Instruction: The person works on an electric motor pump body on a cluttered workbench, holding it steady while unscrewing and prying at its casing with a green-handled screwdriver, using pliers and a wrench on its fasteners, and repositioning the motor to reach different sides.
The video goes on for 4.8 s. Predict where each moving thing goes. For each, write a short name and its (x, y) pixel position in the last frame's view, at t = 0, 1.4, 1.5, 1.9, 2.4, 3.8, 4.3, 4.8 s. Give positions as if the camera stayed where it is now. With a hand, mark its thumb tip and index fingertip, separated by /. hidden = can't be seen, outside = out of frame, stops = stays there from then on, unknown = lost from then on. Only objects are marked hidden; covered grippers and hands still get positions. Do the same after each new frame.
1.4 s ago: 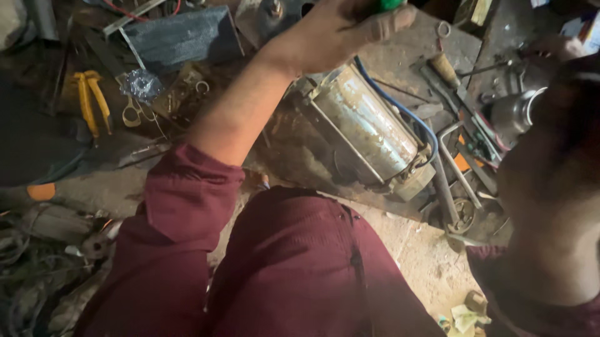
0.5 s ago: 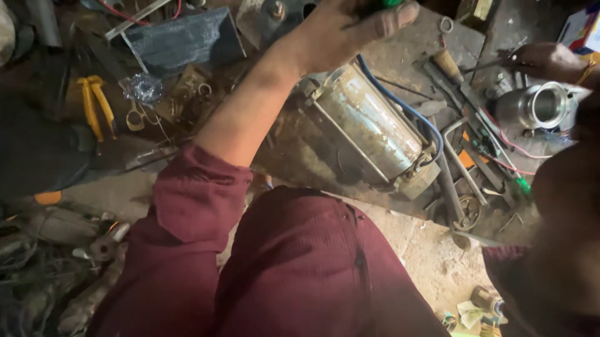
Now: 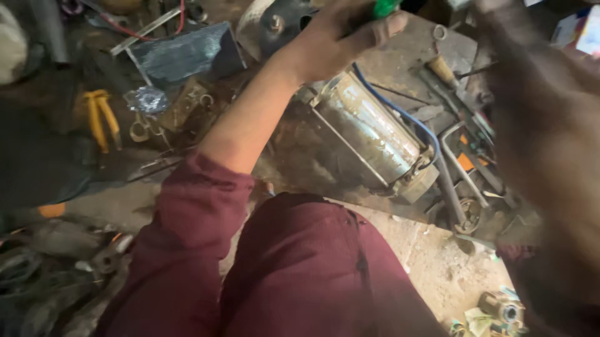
green-handled screwdriver: (380, 13) (361, 19) (352, 23) (337, 22) (351, 17) (380, 28) (372, 33) (363, 45)
electric motor pump body: (364, 126) (359, 124) (366, 123) (379, 121) (365, 124) (364, 122) (358, 115) (363, 101)
dark metal pliers: hidden (560, 104) (537, 146) (466, 168) hidden hidden hidden hidden
left hand: (394, 30)/(397, 25) (380, 38)/(369, 39) (372, 43)/(349, 47) (365, 42)/(351, 48) (352, 43)/(355, 37) (362, 52)/(361, 35) (359, 52)/(352, 39) (353, 55)/(351, 37)
right hand: (484, 93)/(492, 46) (541, 128)/(568, 93) (523, 152)/(539, 124) (463, 166)/(465, 156) (463, 150)/(470, 142) (459, 170)/(466, 158) (437, 149)/(447, 133) (351, 13)/outside

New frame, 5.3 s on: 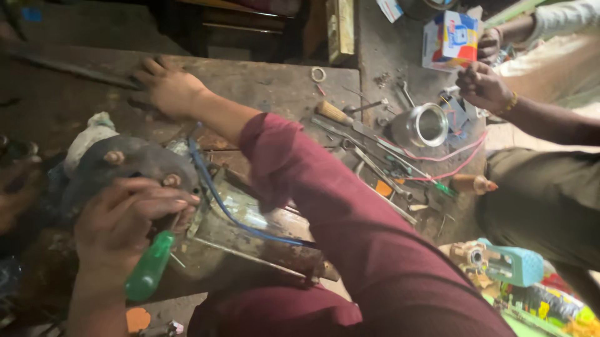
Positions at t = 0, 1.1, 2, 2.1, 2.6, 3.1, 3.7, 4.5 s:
green-handled screwdriver: (161, 245) (203, 146) (191, 185) (194, 181) (204, 171) (213, 170) stops
steel hammer with dark handle: (108, 79) (277, 111) (458, 269) (381, 280) outside (279, 295) (281, 266) (297, 265)
electric motor pump body: (234, 225) (243, 243) (246, 276) (248, 272) (240, 264) (244, 259) (240, 259) (240, 256)
left hand: (191, 200)/(179, 201) (202, 179)/(190, 155) (211, 208)/(212, 195) (209, 204)/(212, 196) (208, 195)/(210, 195) (211, 190)/(215, 187) (208, 190)/(212, 189) (202, 187)/(209, 187)
right hand: (136, 125)/(124, 97) (258, 116)/(256, 99) (430, 307)/(449, 242) (393, 303)/(414, 268) outside/(294, 313) (333, 331)/(318, 276) (332, 300)/(316, 257) (331, 295)/(316, 262)

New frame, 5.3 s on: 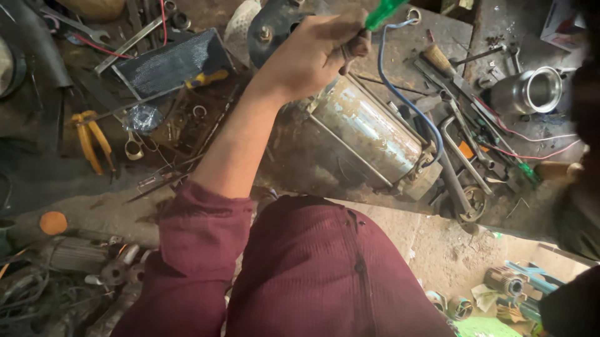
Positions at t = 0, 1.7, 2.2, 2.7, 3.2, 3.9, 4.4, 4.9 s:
green-handled screwdriver: (371, 24) (377, 16) hidden hidden hidden (370, 6) stops
left hand: (359, 47)/(362, 43) (364, 42)/(376, 29) unknown
right hand: (512, 106)/(511, 78) (529, 76)/(556, 11) unknown

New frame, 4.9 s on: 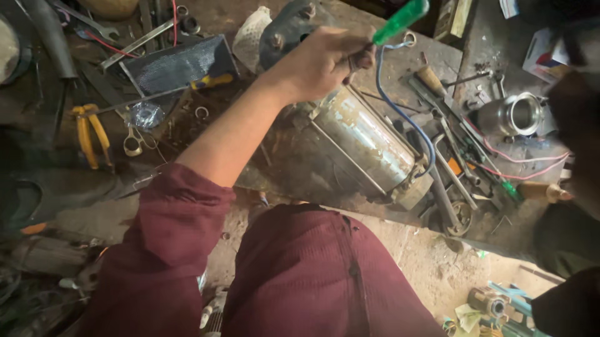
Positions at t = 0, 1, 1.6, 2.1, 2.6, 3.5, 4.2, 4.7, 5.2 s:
green-handled screwdriver: (379, 39) (379, 39) (379, 42) (376, 44) (363, 42) (365, 50) (374, 39) (377, 34) (376, 33)
steel hammer with dark handle: (574, 37) (486, 29) (434, 89) (420, 100) hidden hidden (423, 93) (550, 35) (487, 13)
left hand: (365, 63)/(368, 58) (370, 62)/(373, 51) (368, 66)/(370, 49) (362, 64)/(373, 44) (366, 57)/(366, 50) (355, 64)/(363, 55) (366, 58)/(366, 58) (368, 53)/(368, 56) (366, 52)/(361, 53)
right hand: (510, 88)/(527, 26) (490, 98)/(497, 41) (437, 101)/(440, 82) (486, 33)/(468, 14) outside/(388, 6) (421, 24)/(390, 37) (413, 103)/(422, 94) (520, 98)/(554, 37) (513, 74)/(514, 40)

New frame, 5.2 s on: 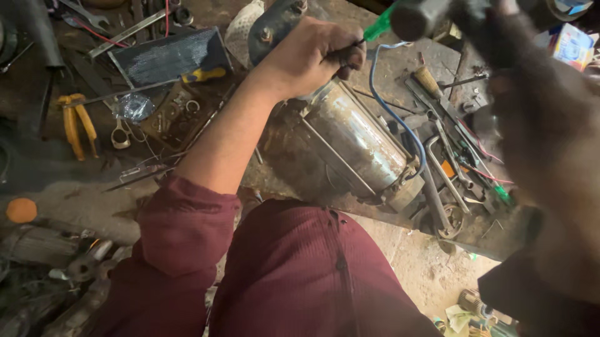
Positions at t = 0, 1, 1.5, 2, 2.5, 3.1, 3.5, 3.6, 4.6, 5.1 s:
green-handled screwdriver: (368, 35) (368, 37) (368, 38) (356, 49) (357, 42) (356, 55) (356, 51) (354, 50) (382, 29) (374, 32)
steel hammer with dark handle: (473, 23) (453, 67) (431, 117) stops
electric motor pump body: (349, 136) (349, 132) (351, 129) (346, 127) (345, 126) (341, 129) (338, 127) (338, 125) (332, 122) (333, 121)
left hand: (357, 54)/(352, 54) (359, 57)/(355, 53) (356, 58)/(358, 52) (352, 63)/(360, 53) (348, 52)/(363, 37) (346, 67)/(354, 60) (351, 60)/(356, 51) (349, 51)/(360, 49) (340, 69)/(354, 47) (334, 65)/(345, 53)
right hand: (507, 84)/(509, 49) (455, 97)/(466, 72) (480, 73)/(478, 59) (410, 19)/(388, 19) outside/(382, 7) (398, 28)/(382, 28) (403, 10)/outside (402, 6)/outside outside/(387, 21) outside/(384, 20)

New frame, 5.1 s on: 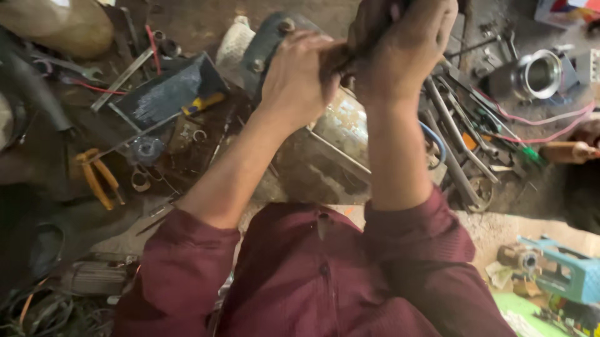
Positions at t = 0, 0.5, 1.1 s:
green-handled screwdriver: (370, 39) (451, 38) (383, 42)
electric motor pump body: (342, 129) (363, 137) (363, 137)
left hand: (333, 75)/(342, 61) (353, 66)/(385, 31) (351, 78)/(348, 63)
right hand: outside/(379, 31) outside/(546, 17) outside/(416, 28)

